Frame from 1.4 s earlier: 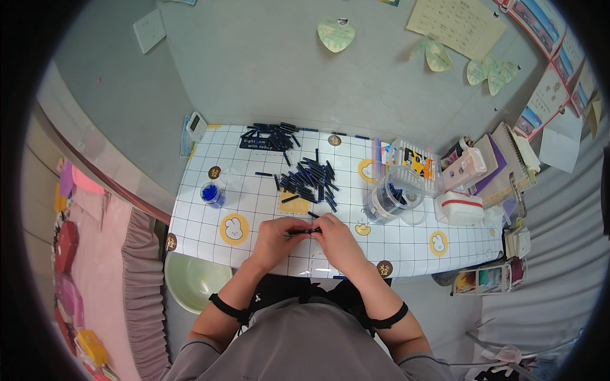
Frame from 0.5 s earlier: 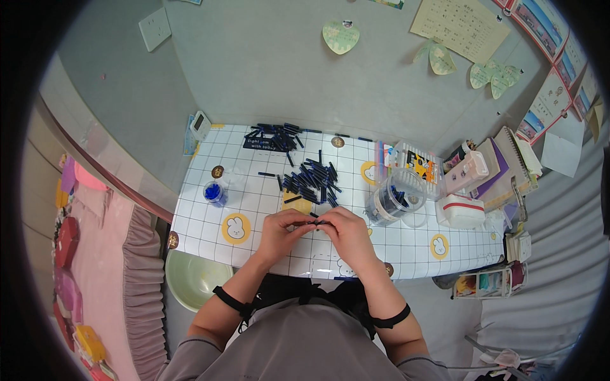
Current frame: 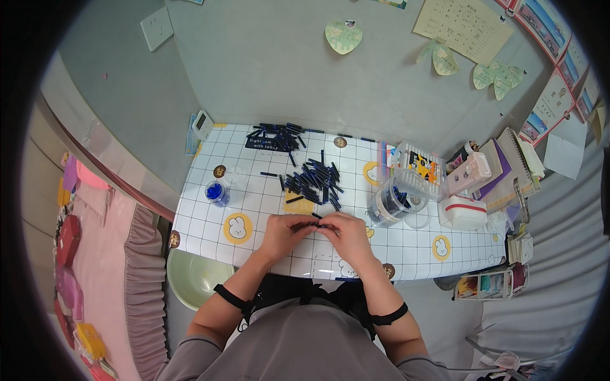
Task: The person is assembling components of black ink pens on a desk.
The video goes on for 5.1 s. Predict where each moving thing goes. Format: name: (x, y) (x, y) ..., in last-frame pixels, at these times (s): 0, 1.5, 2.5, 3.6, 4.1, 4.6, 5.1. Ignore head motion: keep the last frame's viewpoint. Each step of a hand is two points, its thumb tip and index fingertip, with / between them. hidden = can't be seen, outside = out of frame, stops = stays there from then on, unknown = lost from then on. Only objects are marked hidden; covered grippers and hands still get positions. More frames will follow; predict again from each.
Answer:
bunch of dark ink cartridges: (315, 225) (316, 229) (333, 227) hidden hidden hidden hidden
left hand: (312, 226)/(313, 217) (314, 230)/(315, 220) (328, 230)/(332, 221) (391, 183)/(398, 164) (294, 174)/(294, 159) (298, 219)/(301, 197) (303, 206)/(309, 192)
right hand: (319, 228)/(322, 220) (321, 230)/(322, 218) (336, 228)/(339, 217) (411, 192)/(424, 176) (326, 202)/(337, 177) (308, 225)/(314, 195) (320, 219)/(323, 213)

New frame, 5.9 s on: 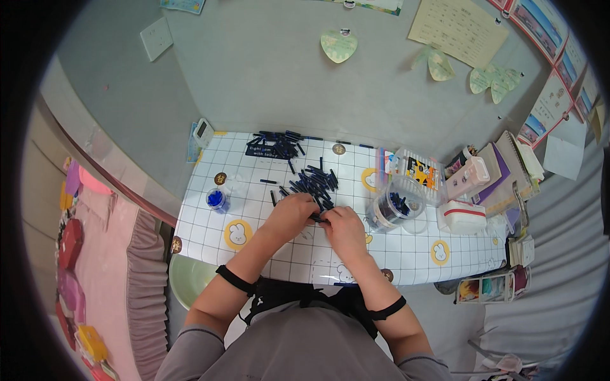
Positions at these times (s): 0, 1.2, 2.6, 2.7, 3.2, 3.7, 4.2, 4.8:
bunch of dark ink cartridges: (318, 218) (328, 216) (319, 235) stops
left hand: (312, 220)/(313, 212) (312, 209)/(319, 202) (318, 239)/(318, 229) stops
right hand: (323, 223)/(324, 217) (342, 222)/(341, 216) (324, 236)/(325, 228) stops

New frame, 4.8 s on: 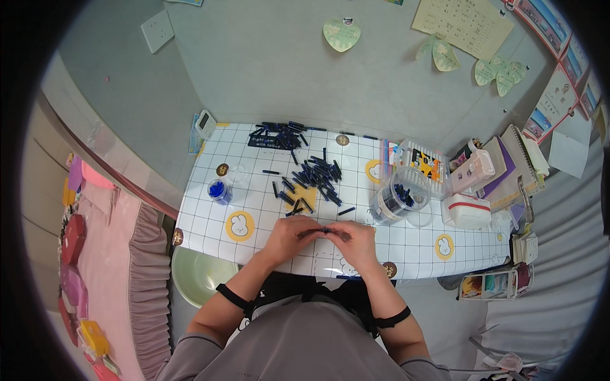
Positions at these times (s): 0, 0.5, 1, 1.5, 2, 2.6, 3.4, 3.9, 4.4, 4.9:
bunch of dark ink cartridges: (324, 230) (341, 224) (404, 198) (407, 191) hidden hidden hidden hidden hidden hidden
left hand: (320, 233)/(320, 225) (336, 226)/(337, 218) (396, 199)/(401, 190) (400, 188)/(410, 171) (341, 178)/(346, 161) (295, 214)/(290, 201) (284, 216)/(284, 211) (289, 221)/(288, 212) (289, 224)/(288, 219) (283, 221)/(283, 216)
right hand: (326, 232)/(328, 224) (341, 227)/(344, 217) (405, 202)/(411, 195) (414, 195)/(422, 183) (389, 203)/(396, 193) (331, 222)/(332, 202) (330, 216)/(331, 201) (335, 220)/(337, 203) (323, 211)/(322, 203) (300, 205)/(305, 204)

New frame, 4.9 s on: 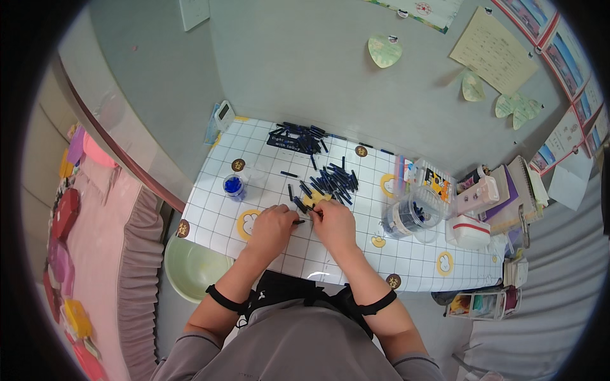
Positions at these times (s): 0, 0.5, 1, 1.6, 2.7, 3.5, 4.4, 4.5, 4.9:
bunch of dark ink cartridges: (299, 221) (298, 212) (335, 220) (338, 235) (337, 238) (338, 239) (425, 206) (423, 207) hidden
left hand: (293, 224)/(294, 220) (293, 216)/(296, 211) (329, 223)/(327, 217) (334, 239)/(335, 229) (333, 240)/(335, 231) (334, 240)/(335, 232) (414, 203)/(425, 193) (413, 203)/(424, 192) (411, 199)/(420, 187)
right hand: (312, 210)/(317, 209) (320, 210)/(322, 207) (338, 225)/(341, 219) (341, 239)/(344, 231) (340, 241)/(344, 233) (340, 241)/(344, 232) (429, 214)/(441, 199) (430, 213)/(441, 197) (427, 209)/(437, 195)

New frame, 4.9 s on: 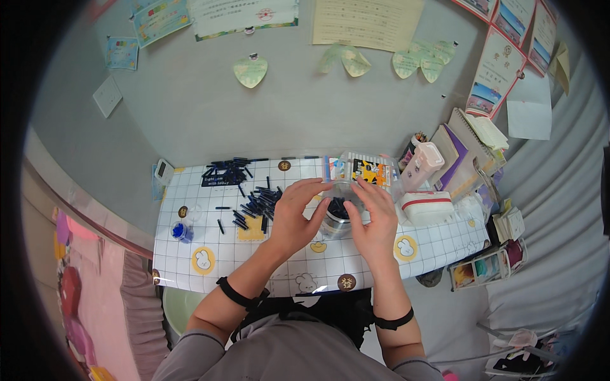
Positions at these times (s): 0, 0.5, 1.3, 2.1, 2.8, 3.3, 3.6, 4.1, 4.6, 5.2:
bunch of dark ink cartridges: hidden hidden (246, 224) (274, 242) (272, 242) (271, 243) (273, 244) stops
left hand: (326, 199)/(330, 184) (256, 231)/(253, 215) (233, 230)/(232, 217) (246, 238)/(247, 232) (257, 242)/(258, 237) (264, 250)/(264, 239) (267, 250)/(265, 238) (263, 246)/(263, 242) (256, 243)/(261, 239) (267, 249)/(259, 247)
right hand: (348, 202)/(354, 184) (281, 237)/(280, 220) (249, 228)/(247, 219) (279, 244)/(270, 236) (277, 245)/(272, 232) (279, 249)/(283, 229) (274, 256)/(277, 233) (271, 253)/(274, 232) (273, 251)/(277, 233) (280, 245)/(286, 234)

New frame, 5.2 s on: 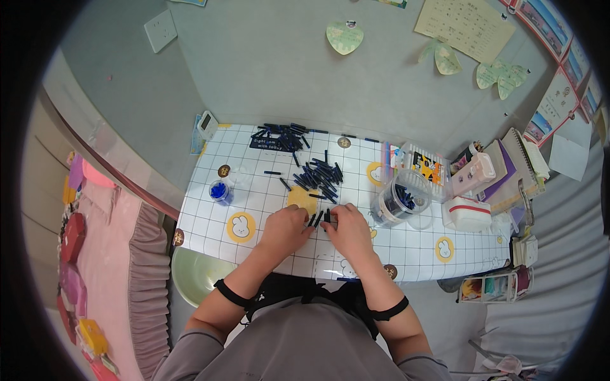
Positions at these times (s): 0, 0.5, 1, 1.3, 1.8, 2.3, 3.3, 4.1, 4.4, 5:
bunch of dark ink cartridges: (321, 218) (327, 216) (328, 221) (328, 221) (324, 222) (322, 232) (363, 221) (409, 195) (410, 193) hidden
left hand: (311, 226)/(302, 222) (322, 220)/(315, 213) (320, 225)/(315, 218) (317, 223)/(316, 218) (319, 224)/(318, 216) (315, 235)/(318, 227) (359, 224)/(365, 215) (400, 196)/(406, 184) (401, 188)/(407, 177) (340, 183)/(342, 173)
right hand: (325, 223)/(333, 214) (334, 221)/(338, 213) (337, 224)/(339, 218) (338, 222)/(338, 219) (324, 227)/(329, 218) (324, 236)/(326, 225) (364, 226)/(368, 216) (420, 202)/(430, 193) (420, 199)/(429, 185) (368, 204)/(377, 189)

